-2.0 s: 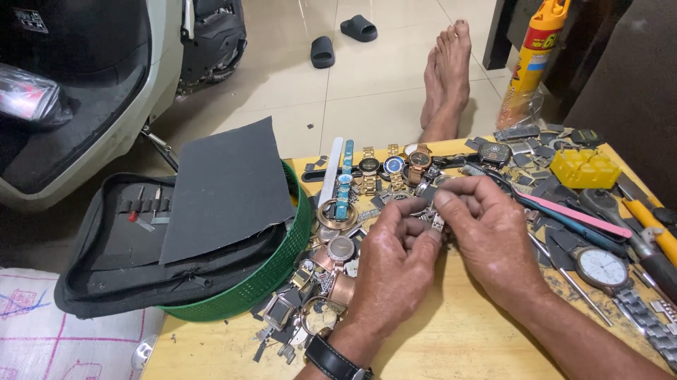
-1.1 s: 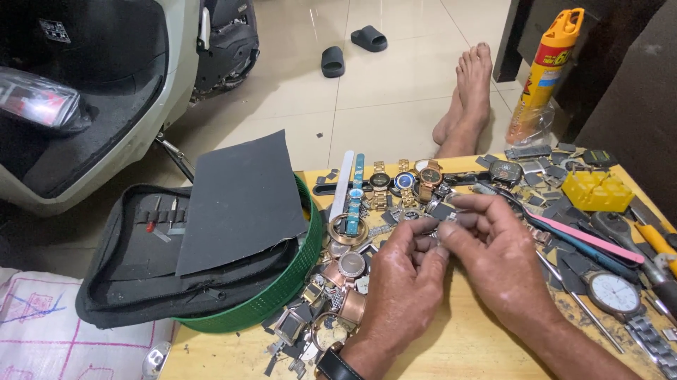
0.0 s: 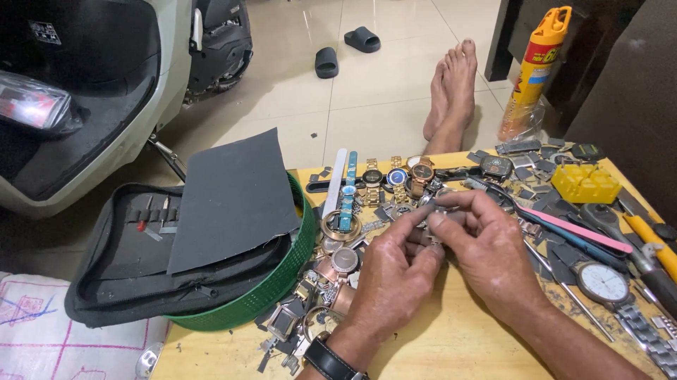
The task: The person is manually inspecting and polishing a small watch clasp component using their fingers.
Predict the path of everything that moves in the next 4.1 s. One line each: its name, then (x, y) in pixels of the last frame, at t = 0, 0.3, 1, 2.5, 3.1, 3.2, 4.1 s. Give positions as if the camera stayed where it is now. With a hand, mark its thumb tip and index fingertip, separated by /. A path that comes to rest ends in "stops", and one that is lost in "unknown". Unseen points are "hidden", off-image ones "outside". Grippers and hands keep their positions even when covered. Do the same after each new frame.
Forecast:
small dark sandpaper piece: (436, 210) (432, 208) (424, 221) hidden hidden hidden (431, 209)
left hand: (435, 254)/(434, 208) (436, 254)/(432, 218) (434, 253)/(422, 209) (423, 242)/(409, 203) (425, 243)/(412, 204) stops
right hand: (437, 227)/(436, 206) (438, 225)/(442, 206) (432, 234)/(434, 199) (428, 234)/(434, 193) (431, 232)/(423, 215) (432, 228)/(422, 210) (433, 228)/(438, 195)

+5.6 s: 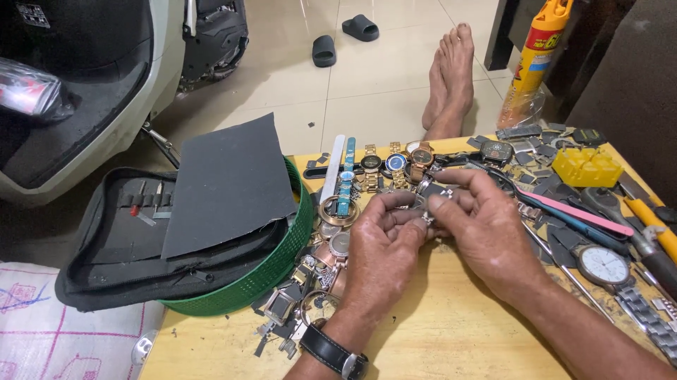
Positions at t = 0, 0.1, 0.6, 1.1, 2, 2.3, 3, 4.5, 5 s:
right hand: (435, 209)/(437, 176) (432, 214)/(436, 176) (443, 194)/(442, 180) (432, 210)/(440, 188) (438, 200)/(438, 179) (434, 207)/(437, 180) (439, 203)/(439, 187) (427, 212)/(432, 192) (435, 211)/(439, 185)

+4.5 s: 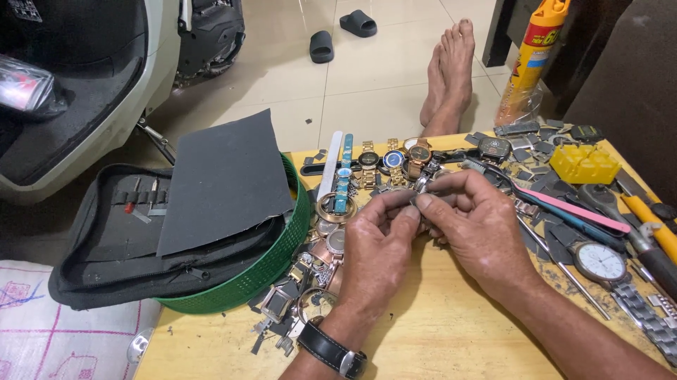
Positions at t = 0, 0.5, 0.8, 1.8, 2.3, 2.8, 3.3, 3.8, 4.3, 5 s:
right hand: (425, 209)/(430, 190) (433, 208)/(437, 182) (430, 207)/(424, 185) (439, 199)/(444, 174) (429, 208)/(446, 171) (437, 201)/(447, 173) (436, 200)/(446, 174) (427, 212)/(440, 173) (433, 207)/(439, 174) (425, 214)/(434, 174)

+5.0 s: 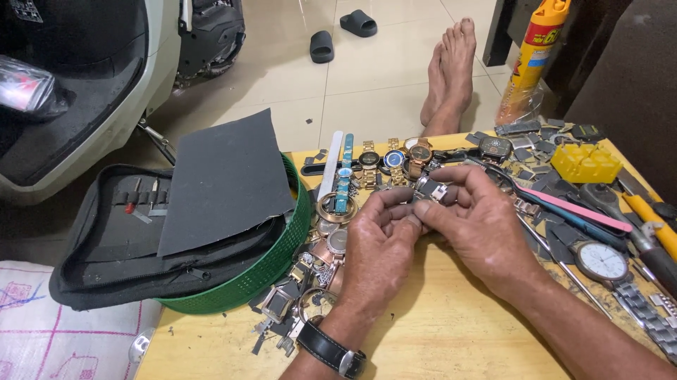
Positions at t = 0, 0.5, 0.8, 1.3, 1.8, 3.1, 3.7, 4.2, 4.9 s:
right hand: (425, 213)/(434, 174) (436, 194)/(438, 176) (430, 205)/(432, 188) (429, 208)/(432, 180) (433, 200)/(441, 191) (433, 203)/(433, 191) (427, 204)/(434, 193) (437, 197)/(446, 173) (437, 196)/(445, 186)

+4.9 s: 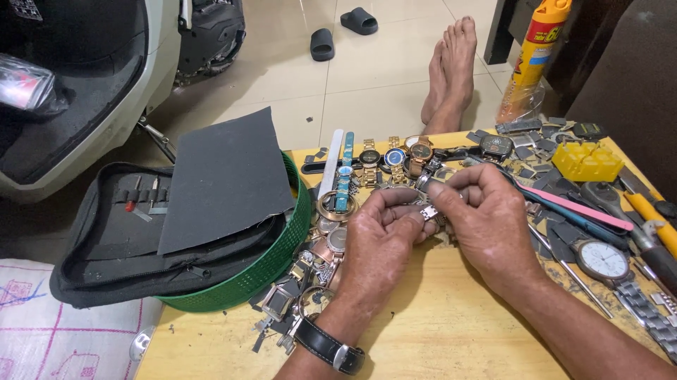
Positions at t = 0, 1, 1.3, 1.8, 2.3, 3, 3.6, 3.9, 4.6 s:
right hand: (437, 194)/(446, 184) (437, 195)/(443, 176) (430, 209)/(438, 174) (434, 202)/(436, 177) (436, 205)/(429, 172) (434, 202)/(432, 175) (434, 206)/(432, 179) (437, 200)/(436, 181) (442, 197)/(446, 174)

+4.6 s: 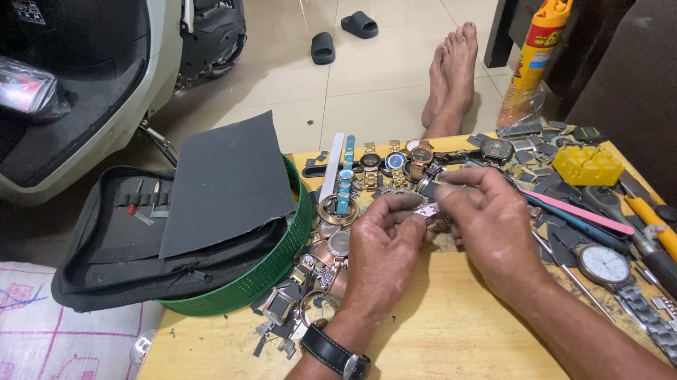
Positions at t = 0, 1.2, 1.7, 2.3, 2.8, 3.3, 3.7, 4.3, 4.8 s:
left hand: (423, 224)/(419, 202) (408, 199)/(424, 217) (430, 230)/(421, 191) (440, 230)/(439, 220) (431, 223)/(432, 217) (432, 228)/(438, 215) (436, 232)/(440, 225) (431, 228)/(438, 218) (430, 228)/(435, 216)
right hand: (444, 200)/(448, 177) (430, 207)/(429, 220) (430, 204)/(427, 218) (446, 189)/(439, 200) (432, 201)/(429, 210) (439, 206)/(439, 177) stops

